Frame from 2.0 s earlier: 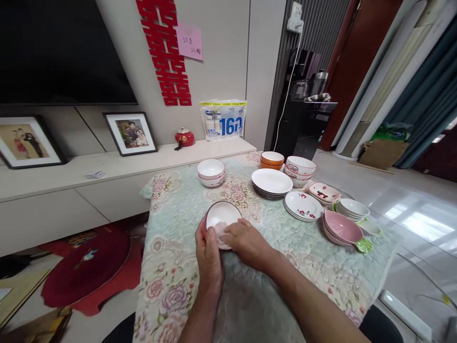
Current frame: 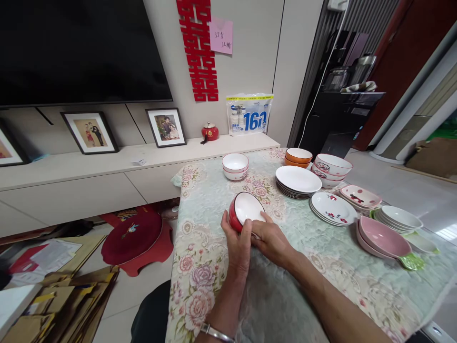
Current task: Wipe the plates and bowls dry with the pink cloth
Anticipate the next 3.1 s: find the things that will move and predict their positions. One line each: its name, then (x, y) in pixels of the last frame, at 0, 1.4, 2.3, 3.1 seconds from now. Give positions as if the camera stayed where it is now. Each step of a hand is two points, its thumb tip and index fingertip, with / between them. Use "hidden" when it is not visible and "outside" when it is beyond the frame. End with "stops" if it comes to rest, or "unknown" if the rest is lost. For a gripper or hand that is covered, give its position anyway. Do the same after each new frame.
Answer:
red bowl with white interior: (247, 212) (243, 219) (245, 221) (261, 230)
pink cloth: hidden (271, 231) (268, 232) (281, 250)
left hand: (245, 218)/(227, 210) (229, 217)/(239, 212) (231, 219)/(244, 215) (245, 221)/(256, 219)
right hand: (250, 234)/(244, 237) (270, 208)/(261, 205) (268, 217)/(259, 208) (277, 201)/(264, 205)

